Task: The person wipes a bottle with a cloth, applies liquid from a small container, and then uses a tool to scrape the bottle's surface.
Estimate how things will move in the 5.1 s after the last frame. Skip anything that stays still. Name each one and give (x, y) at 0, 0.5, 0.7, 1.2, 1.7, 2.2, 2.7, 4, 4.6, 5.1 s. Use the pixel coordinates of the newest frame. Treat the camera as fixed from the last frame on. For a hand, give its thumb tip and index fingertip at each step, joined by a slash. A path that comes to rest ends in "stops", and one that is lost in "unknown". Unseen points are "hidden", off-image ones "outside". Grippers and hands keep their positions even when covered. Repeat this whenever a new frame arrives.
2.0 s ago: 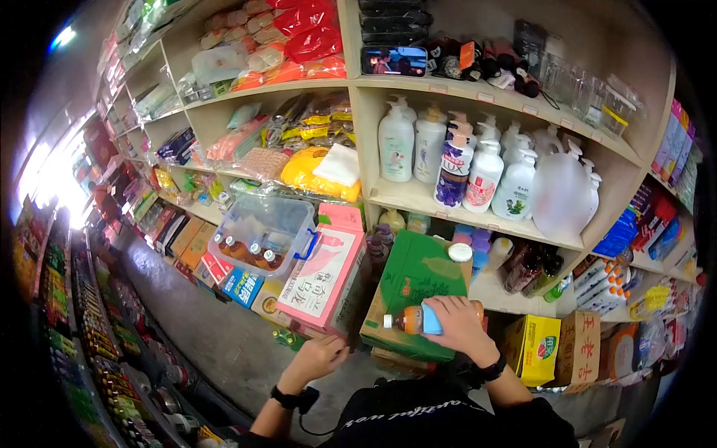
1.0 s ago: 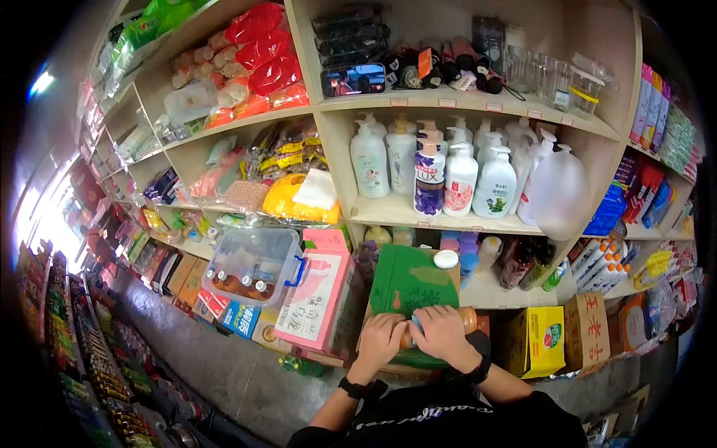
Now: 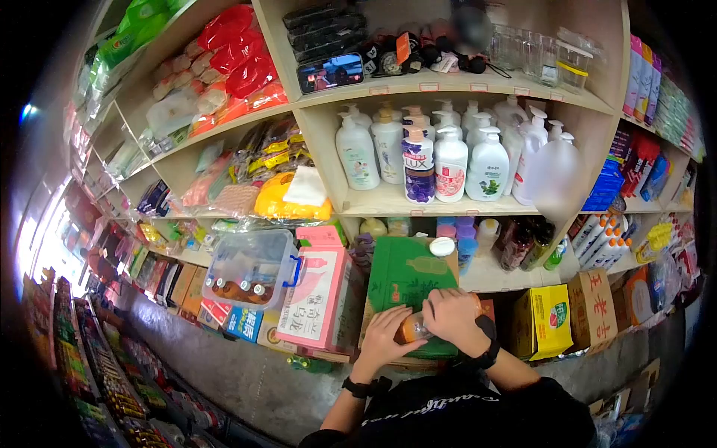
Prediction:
blue cloth: (420, 324) (421, 328) (431, 312) (476, 300) (478, 287) (478, 301) hidden hidden hidden hidden
left hand: (424, 338)/(408, 309) (425, 340)/(408, 310) (424, 339)/(408, 310) (422, 337)/(407, 310) (422, 340)/(407, 310) (420, 341)/(406, 310) (420, 339)/(405, 309) (311, 392)/(315, 369) outside/(272, 439) (345, 393)/(317, 375)
right hand: (426, 299)/(436, 301) (420, 303)/(430, 306) (434, 286)/(443, 294) (475, 274)/(466, 282) (469, 286)/(464, 275) (467, 297)/(464, 286) (431, 302)/(439, 301) (429, 293)/(438, 300) stops

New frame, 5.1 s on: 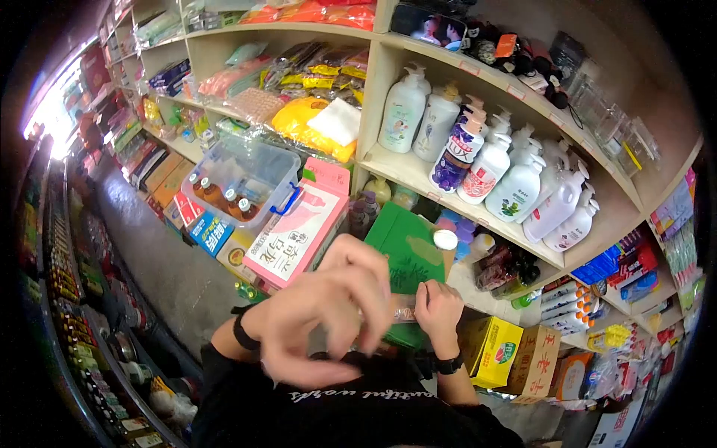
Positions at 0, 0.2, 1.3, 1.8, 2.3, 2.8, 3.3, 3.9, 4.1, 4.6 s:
left hand: (360, 378)/(335, 349) (384, 300)/(375, 289) (393, 321)/(391, 285) (394, 321)/(391, 285) (393, 321)/(391, 285) (393, 318)/(390, 283) (384, 323)/(391, 285) stops

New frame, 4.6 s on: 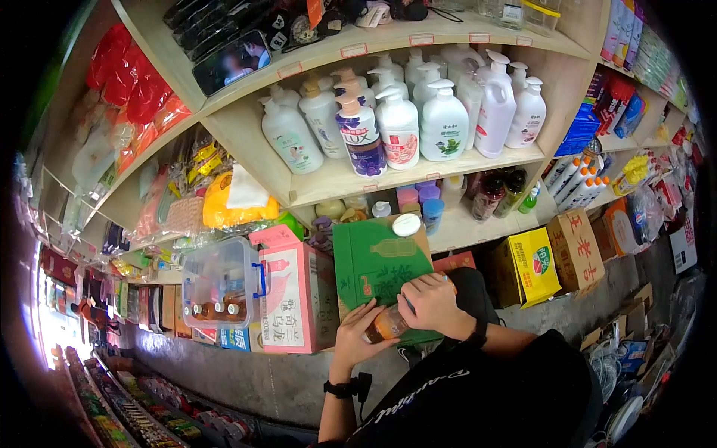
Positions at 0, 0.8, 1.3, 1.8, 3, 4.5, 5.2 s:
left hand: (397, 336)/(382, 305) (395, 335)/(379, 302) (393, 336)/(369, 295) (393, 332)/(379, 298) stops
right hand: (401, 294)/(411, 294) (397, 292)/(405, 292) (375, 300)/(382, 295) (380, 243)/(365, 218) (271, 90)/(270, 69) (254, 90)/(254, 70) (258, 90)/(255, 71)

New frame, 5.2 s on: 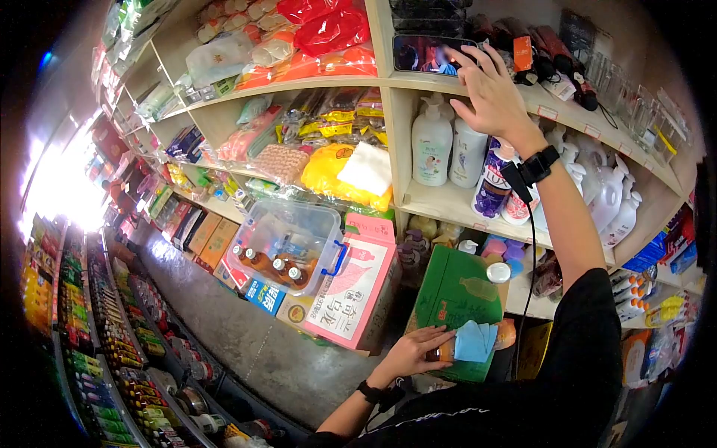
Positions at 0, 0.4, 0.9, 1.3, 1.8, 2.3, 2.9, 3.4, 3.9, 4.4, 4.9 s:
right hand: (455, 95)/(465, 78) (455, 95)/(463, 75) (456, 89)/(453, 48) (457, 88)/(452, 48) (458, 91)/(452, 51) (461, 90)/(455, 48) (547, 289)/(551, 281) (496, 411)/(491, 414) (473, 380)/(466, 384) (475, 374)/(468, 379) (477, 373)/(470, 379)

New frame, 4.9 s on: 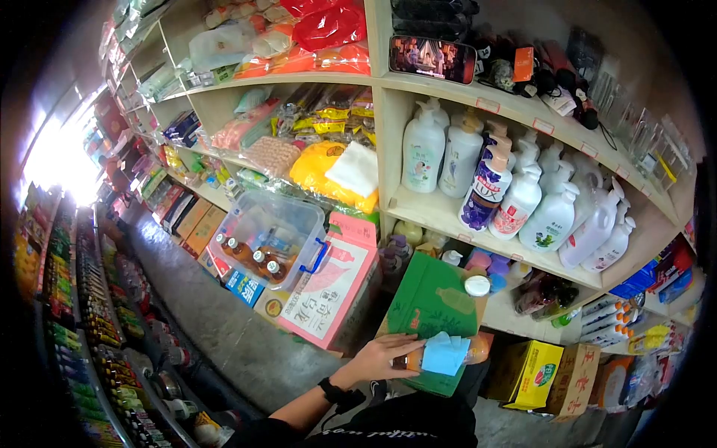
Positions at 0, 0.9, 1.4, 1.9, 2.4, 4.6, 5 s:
right hand: (451, 385)/(443, 390) (462, 417)/(456, 423) (509, 352)/(511, 348) (423, 345)/(431, 337) (426, 343)/(431, 341) unknown

